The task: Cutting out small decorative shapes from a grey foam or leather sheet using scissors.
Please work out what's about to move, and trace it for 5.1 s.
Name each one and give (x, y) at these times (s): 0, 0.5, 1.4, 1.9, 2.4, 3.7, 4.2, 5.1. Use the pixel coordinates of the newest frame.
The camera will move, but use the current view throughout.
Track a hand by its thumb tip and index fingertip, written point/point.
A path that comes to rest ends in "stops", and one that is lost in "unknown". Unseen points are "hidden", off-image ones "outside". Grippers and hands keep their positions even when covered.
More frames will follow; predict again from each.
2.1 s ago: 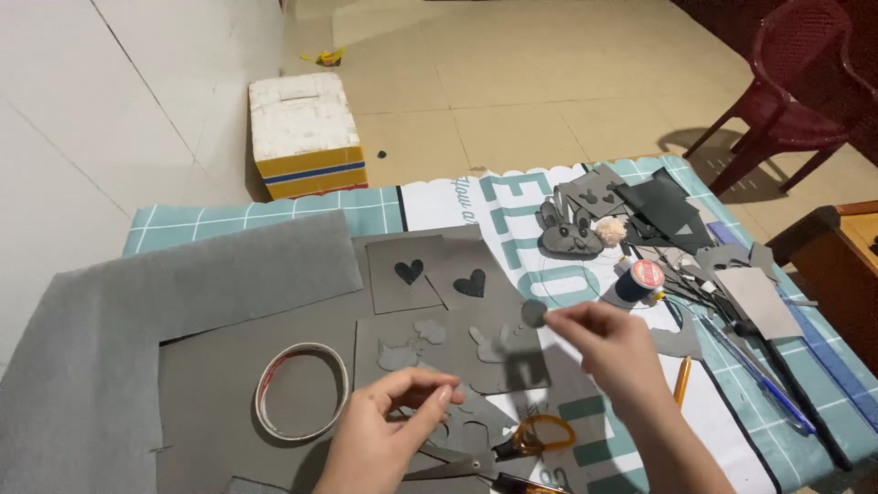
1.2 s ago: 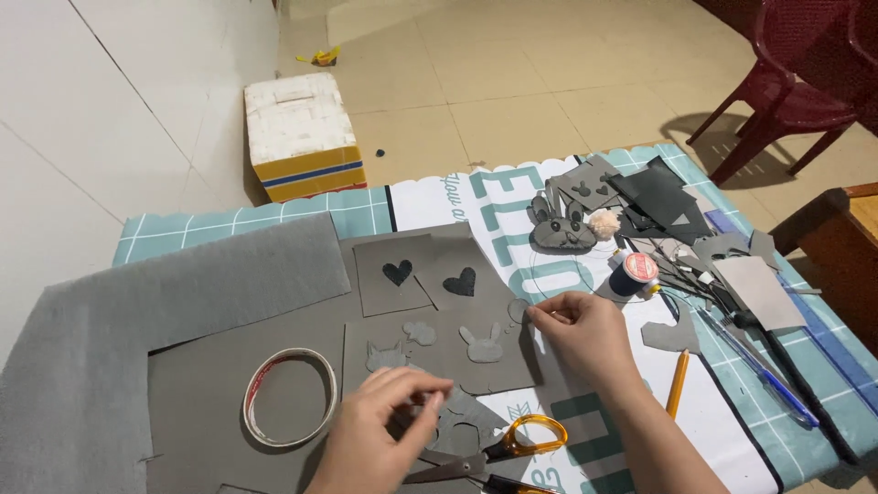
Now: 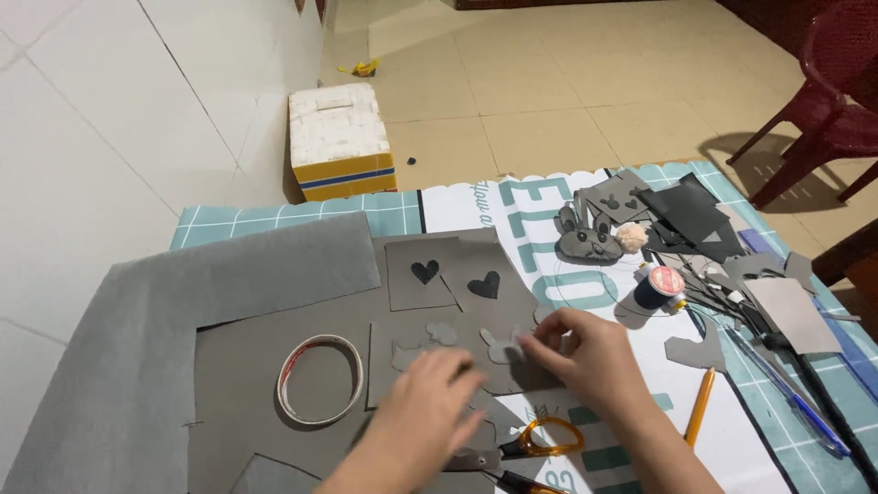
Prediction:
grey rectangular card with animal shapes: (462, 357) (400, 367) stops
left hand: (480, 416)/(479, 374) (478, 486)/(468, 434) (472, 429)/(473, 421) (428, 406)/(445, 387) (417, 390)/(425, 379) (452, 404)/(443, 407) (450, 409)/(443, 409) (448, 420)/(445, 398)
right hand: (523, 341)/(541, 349) (526, 387)/(535, 388) (570, 323)/(563, 314) (519, 429)/(519, 431) (644, 391)/(689, 429) (455, 369)/(469, 343) (441, 355)/(444, 354) (456, 349)/(451, 345)

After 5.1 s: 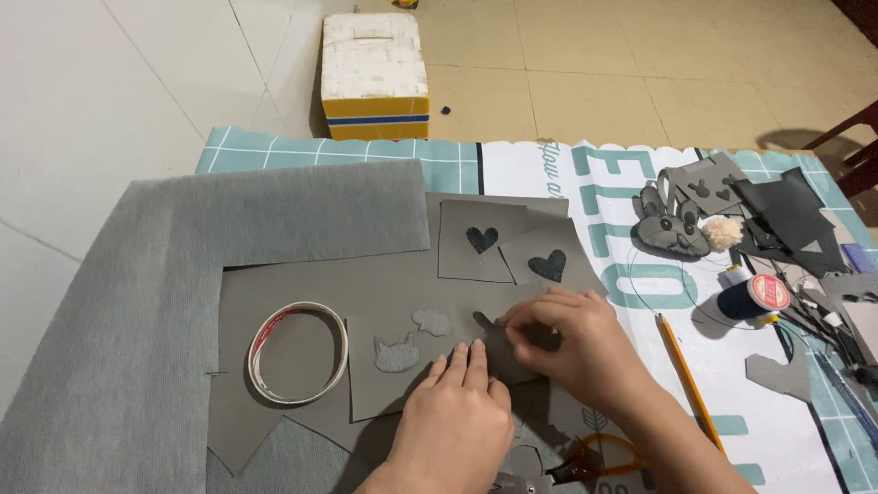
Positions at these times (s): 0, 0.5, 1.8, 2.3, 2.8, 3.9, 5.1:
left hand: (489, 410)/(487, 385) (492, 350)/(473, 382) (453, 377)/(450, 341) (452, 375)/(451, 340) (466, 396)/(496, 356) (488, 417)/(496, 360) (536, 443)/(531, 342)
right hand: (514, 338)/(509, 333) (564, 288)/(560, 288) (509, 347)/(518, 365) (510, 343)/(525, 363) (508, 345)/(526, 366) (509, 344)/(527, 364) (608, 314)/(623, 317)

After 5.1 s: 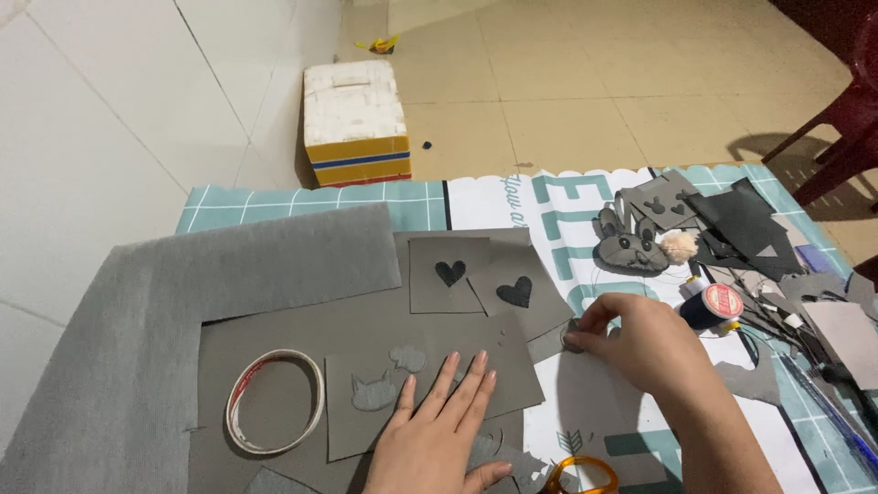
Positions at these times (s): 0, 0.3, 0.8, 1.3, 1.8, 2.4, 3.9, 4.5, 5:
small round grey cutout: (572, 336) (572, 336) (501, 351) (488, 370) (504, 345) (497, 363) (505, 366) stops
left hand: (514, 472)/(493, 373) (500, 457)/(488, 383) (491, 447)/(481, 373) (482, 451)/(469, 375) (483, 450)/(471, 375) (484, 453)/(472, 376) (452, 393)/(451, 372) (362, 375)/(396, 376) (351, 481)/(387, 484)
right hand: (570, 338)/(585, 339) (578, 330)/(587, 338) (509, 353)/(503, 353) (497, 381)/(499, 379) (512, 347)/(506, 343) (507, 371)/(506, 367) (516, 347)/(520, 341) (563, 358)/(560, 359) outside/(570, 489)

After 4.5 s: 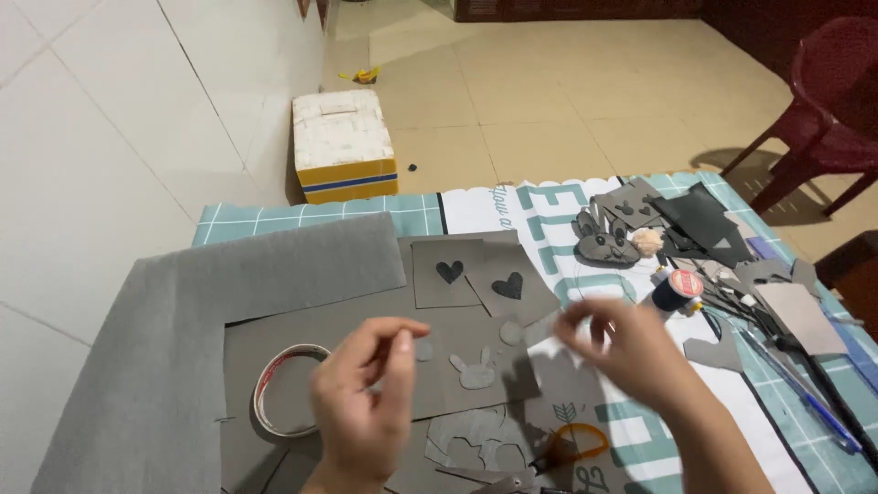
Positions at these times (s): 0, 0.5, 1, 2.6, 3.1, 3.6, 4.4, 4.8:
small round grey cutout: (512, 332) (512, 332) (512, 332) (507, 345) (506, 343) (510, 333) (502, 363) (527, 341)
orange-handled scissors: (532, 472) (570, 451) (619, 477) (669, 377) stops
left hand: (400, 337)/(426, 340) (401, 412)/(429, 415) (411, 391)/(438, 394) outside outside outside (474, 405)/(464, 359) (474, 394)/(458, 352)
right hand: (558, 336)/(556, 338) (579, 483)/(573, 463) (686, 490)/(669, 450) (521, 328)/(522, 327) (509, 344)/(517, 335) (504, 342)/(512, 323) (508, 367)/(505, 363) (529, 376)/(529, 365)

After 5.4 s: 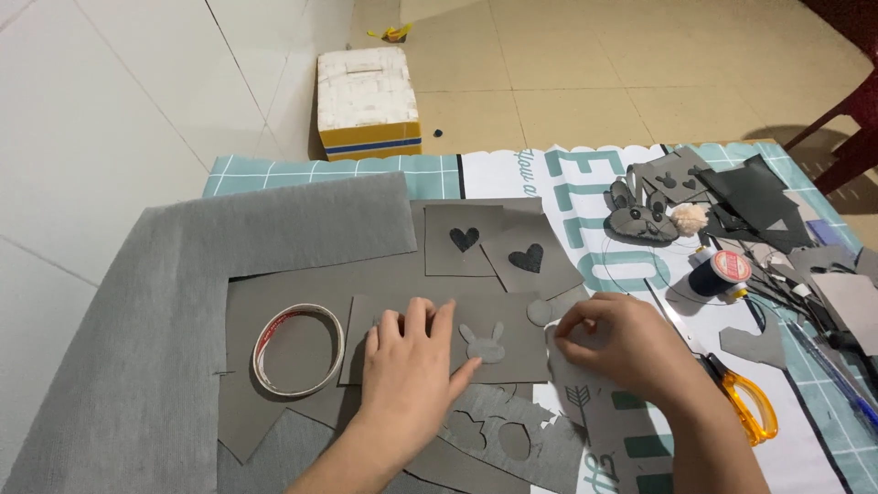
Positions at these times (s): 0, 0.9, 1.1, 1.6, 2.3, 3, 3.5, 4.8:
small round grey cutout: (539, 313) (535, 310) (536, 310) (574, 310) stops
orange pencil: (679, 384) (679, 384) (679, 384) (679, 384) (679, 384) (679, 384) (679, 384) (450, 360)
grey scrap sheet with cut-out holes: (499, 429) (499, 429) (499, 429) (525, 459) (523, 455) (485, 351) (494, 348) (477, 350)
left hand: (476, 360)/(446, 306) (466, 351)/(456, 334) (462, 344)/(455, 335) (503, 458)/(492, 416) (507, 444)/(506, 420) (480, 329)/(472, 352) (487, 332)/(475, 359) (453, 301)/(481, 305)
right hand: (561, 345)/(560, 345) (547, 317)/(558, 324) (550, 307)/(557, 294) (569, 331)/(585, 290) (593, 442)/(599, 427) (485, 489)/(503, 402) (589, 450)/(617, 397) (615, 465)/(599, 397)

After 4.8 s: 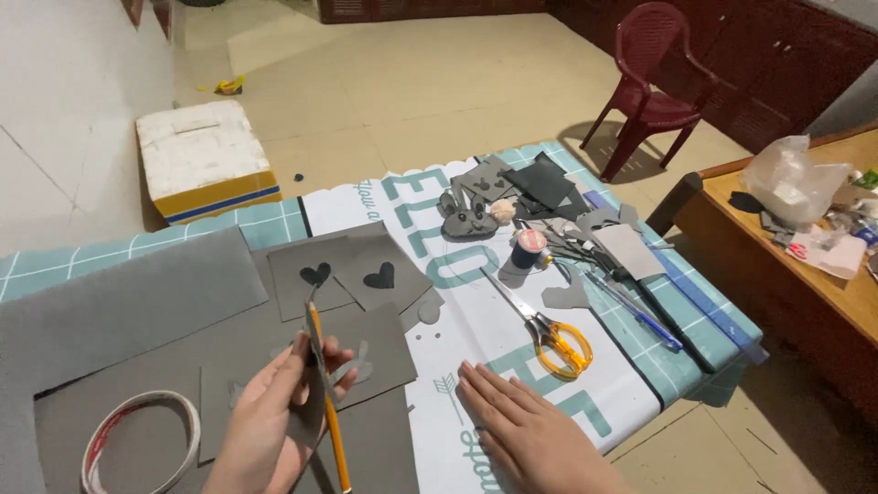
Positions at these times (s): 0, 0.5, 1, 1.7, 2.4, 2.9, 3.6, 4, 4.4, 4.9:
orange pencil: (329, 398) (328, 396) (333, 408) (361, 430) (375, 418) (347, 419) (394, 426) (517, 422) (527, 402) (481, 429)
grey scrap sheet with cut-out holes: (314, 377) (320, 371) (323, 376) (374, 427) (392, 442) (474, 419) (452, 440) stops
small grey offcut piece: hidden hidden hidden hidden hidden (489, 342) (487, 336) (487, 336) (476, 344) (426, 401)
left hand: (296, 340)/(329, 335) (301, 340)/(329, 342) (308, 340)/(337, 340) (396, 411)/(378, 411) (403, 413)/(401, 401) (364, 379)/(389, 364) (398, 399)/(400, 447) (416, 424)/(439, 452) (400, 400)/(420, 431) (411, 417)/(416, 383)
right hand: (479, 434)/(456, 381) (602, 448)/(571, 409) (609, 364)/(591, 330) (510, 397)/(506, 364) (437, 406)/(430, 415) (510, 388)/(516, 405) (495, 398)/(470, 363) (462, 375)/(484, 383) (487, 364)/(509, 344) (466, 400)/(474, 373)

